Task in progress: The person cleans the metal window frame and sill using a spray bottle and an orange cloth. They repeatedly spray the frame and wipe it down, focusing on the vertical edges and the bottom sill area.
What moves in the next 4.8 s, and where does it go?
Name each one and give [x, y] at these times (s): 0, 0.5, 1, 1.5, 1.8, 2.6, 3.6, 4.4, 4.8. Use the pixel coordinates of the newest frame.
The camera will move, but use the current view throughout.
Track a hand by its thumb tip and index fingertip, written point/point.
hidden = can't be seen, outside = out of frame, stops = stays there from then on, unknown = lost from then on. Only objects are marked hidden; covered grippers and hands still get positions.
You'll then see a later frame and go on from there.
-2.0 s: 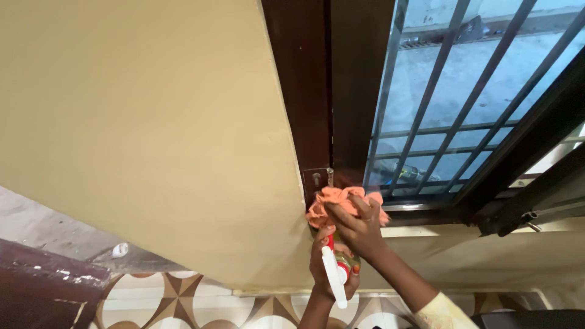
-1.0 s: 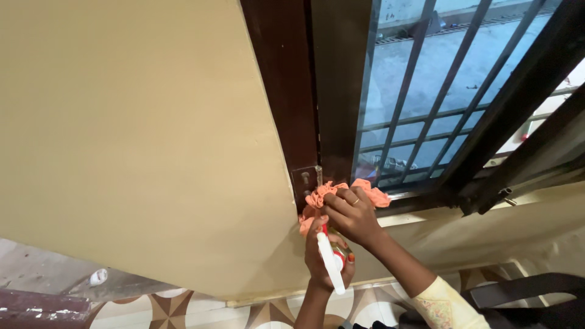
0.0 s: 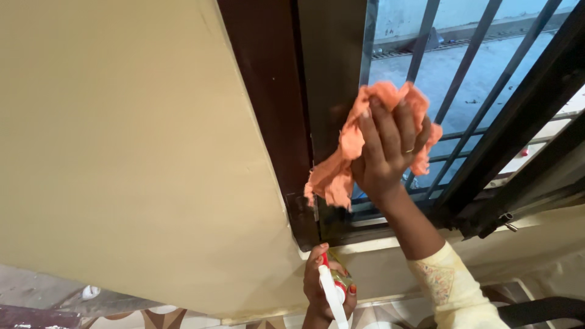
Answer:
orange cloth: [375, 133] [374, 217] [420, 148] [397, 193] [448, 146] [417, 191] [418, 162] [511, 80] [445, 170]
spray bottle with white and red trigger: [335, 286] [338, 288] [337, 289] [335, 288] [334, 284] [343, 279] [392, 230] [386, 229] [390, 231]
left hand: [352, 281]/[319, 258] [353, 281]/[320, 254] [353, 283]/[321, 257] [353, 282]/[317, 251] [351, 280]/[318, 248] [356, 271]/[324, 243] [405, 231]/[377, 191] [399, 233]/[370, 195] [403, 231]/[375, 195]
right hand: [363, 135]/[362, 116] [353, 221]/[347, 212] [396, 151]/[400, 146] [379, 188]/[370, 191] [415, 145]/[423, 143] [404, 192]/[414, 182] [390, 183]/[396, 161] [474, 108]/[515, 74] [433, 178]/[444, 158]

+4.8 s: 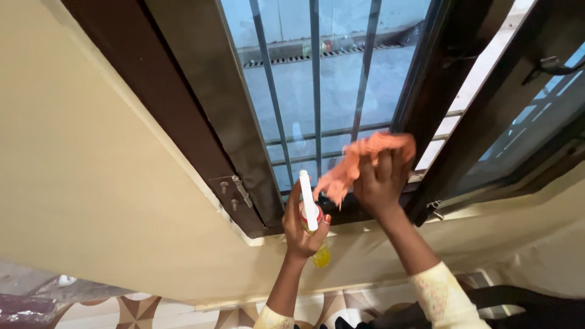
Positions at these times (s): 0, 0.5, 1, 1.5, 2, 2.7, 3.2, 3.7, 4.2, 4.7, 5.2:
orange cloth: [367, 157] [382, 158] [400, 115] [372, 187] [381, 207] [428, 140] [409, 182] [463, 91] [440, 122] [419, 169] [453, 113]
spray bottle with white and red trigger: [312, 215] [315, 215] [318, 212] [321, 212] [321, 213] [318, 212] [323, 215] [314, 220] [323, 217] [319, 219] [316, 221]
brown-framed glass window sash: [530, 119] [530, 119] [530, 119] [530, 119] [530, 119] [555, 70] [550, 75] outside outside stops
right hand: [358, 165]/[365, 146] [377, 169]/[379, 154] [381, 128]/[384, 111] [362, 200]/[355, 187] [379, 221]/[374, 212] [415, 150]/[424, 134] [405, 196]/[406, 179] [445, 109]/[488, 68] [418, 140]/[461, 108] [402, 186]/[427, 157] [425, 136]/[477, 96]

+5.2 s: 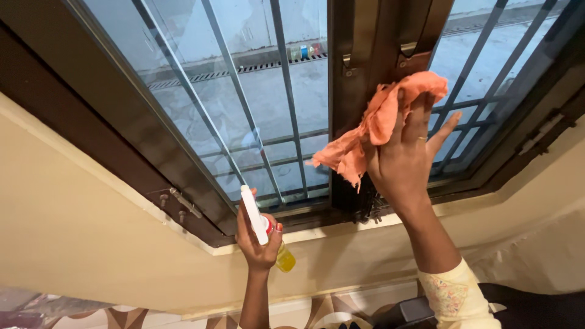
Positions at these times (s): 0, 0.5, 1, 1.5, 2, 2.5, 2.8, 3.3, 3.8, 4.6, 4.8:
orange cloth: [384, 114] [372, 168] [368, 113] [453, 113] [430, 137] [479, 71] [511, 81] [444, 181] [399, 204] [439, 87] [417, 138]
spray bottle with white and red trigger: [264, 227] [266, 223] [262, 232] [255, 241] [301, 242] [311, 239] [306, 238] [307, 239] [309, 235] [299, 244] [296, 242]
left hand: [277, 224]/[247, 193] [278, 222]/[248, 193] [276, 229]/[244, 199] [270, 237]/[238, 206] [312, 237]/[290, 205] [322, 235]/[293, 200] [318, 234]/[287, 201] [321, 237]/[290, 201] [321, 235]/[293, 198] [316, 240]/[284, 205] [314, 238]/[282, 203]
right hand: [363, 138]/[402, 97] [359, 185]/[383, 151] [339, 142]/[348, 108] [418, 128]/[469, 92] [398, 156]/[436, 123] [419, 96]/[478, 44] [468, 97]/[527, 58] [419, 186]/[457, 167] [381, 217]/[389, 201] [402, 98]/[410, 67] [384, 144]/[397, 125]

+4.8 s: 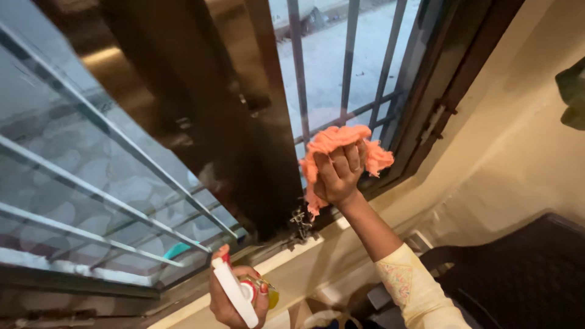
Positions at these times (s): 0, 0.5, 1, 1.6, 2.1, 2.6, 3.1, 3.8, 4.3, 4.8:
orange cloth: [340, 151] [412, 91] [435, 74] [465, 49] [428, 106] [358, 172] [289, 151] [228, 194] [125, 167] [190, 222]
spray bottle with white and red trigger: [245, 291] [270, 268] [250, 275] [242, 272] [246, 264] [258, 271] [264, 304] [177, 313] [158, 328] outside
left hand: [264, 279]/[220, 252] [283, 262]/[242, 239] [266, 265]/[224, 241] [258, 263]/[217, 239] [262, 259]/[219, 234] [270, 264]/[228, 240] [276, 288]/[235, 279] [187, 302]/[133, 290] [171, 320]/[121, 298] [157, 317]/[114, 296]
right hand: [311, 162]/[318, 142] [403, 92]/[409, 76] [429, 87]/[460, 61] [432, 80]/[450, 50] [419, 112]/[432, 88] [335, 187]/[328, 172] [241, 192]/[232, 166] [207, 222]/[171, 223] [70, 213]/[10, 194] [165, 251]/[136, 242]

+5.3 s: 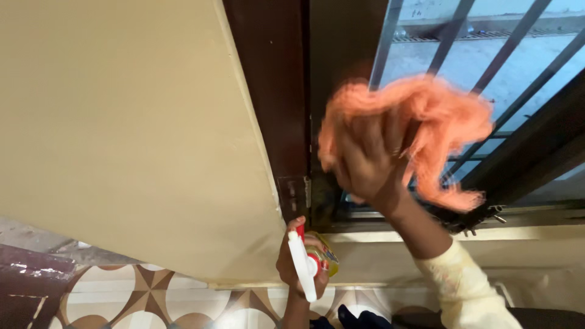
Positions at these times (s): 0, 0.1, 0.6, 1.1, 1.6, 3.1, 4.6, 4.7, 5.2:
orange cloth: [411, 119] [417, 54] [336, 183] [355, 187] [325, 198] [325, 198] [302, 225] [304, 228] [310, 223]
spray bottle with white and red trigger: [311, 263] [309, 261] [292, 259] [283, 270] [273, 268] [264, 264] [258, 276] [251, 277] [263, 275]
left hand: [326, 256]/[297, 225] [324, 253]/[295, 221] [308, 253]/[282, 221] [299, 265]/[272, 229] [291, 268]/[266, 229] [279, 266]/[266, 228] [279, 270]/[269, 241] [277, 269]/[265, 241] [282, 271]/[266, 239]
right hand: [329, 148]/[340, 115] [298, 131]/[315, 60] [292, 213]/[276, 184] [337, 203]/[332, 195] [299, 220]/[294, 211] [308, 209]/[298, 190] [286, 239]/[284, 221] [288, 238]/[288, 221] [298, 239]/[302, 221]

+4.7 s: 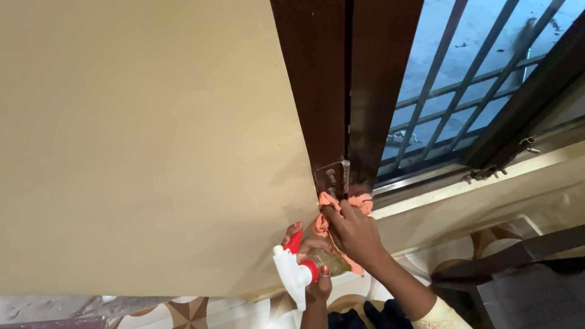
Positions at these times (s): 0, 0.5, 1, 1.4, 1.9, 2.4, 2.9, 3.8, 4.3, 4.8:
orange cloth: [343, 208] [349, 202] [352, 215] [351, 204] [419, 197] [360, 214] [455, 196] [532, 167] outside [578, 153]
spray bottle with white and red trigger: [309, 271] [321, 266] [322, 265] [336, 273] [338, 264] [340, 268] [379, 254] [505, 204] [520, 197] [528, 199]
left hand: [333, 256]/[312, 231] [339, 256]/[312, 229] [341, 258]/[309, 232] [352, 263]/[316, 234] [354, 258]/[315, 228] [356, 258]/[323, 228] [399, 244]/[362, 209] [524, 196]/[483, 160] [542, 189]/[495, 160] [547, 190]/[501, 158]
right hand: [328, 223]/[325, 206] [341, 221]/[341, 202] [349, 231]/[339, 216] [342, 217]/[336, 208] [411, 205]/[420, 196] [358, 234]/[357, 226] [444, 200]/[444, 191] [505, 184]/[512, 170] outside outside

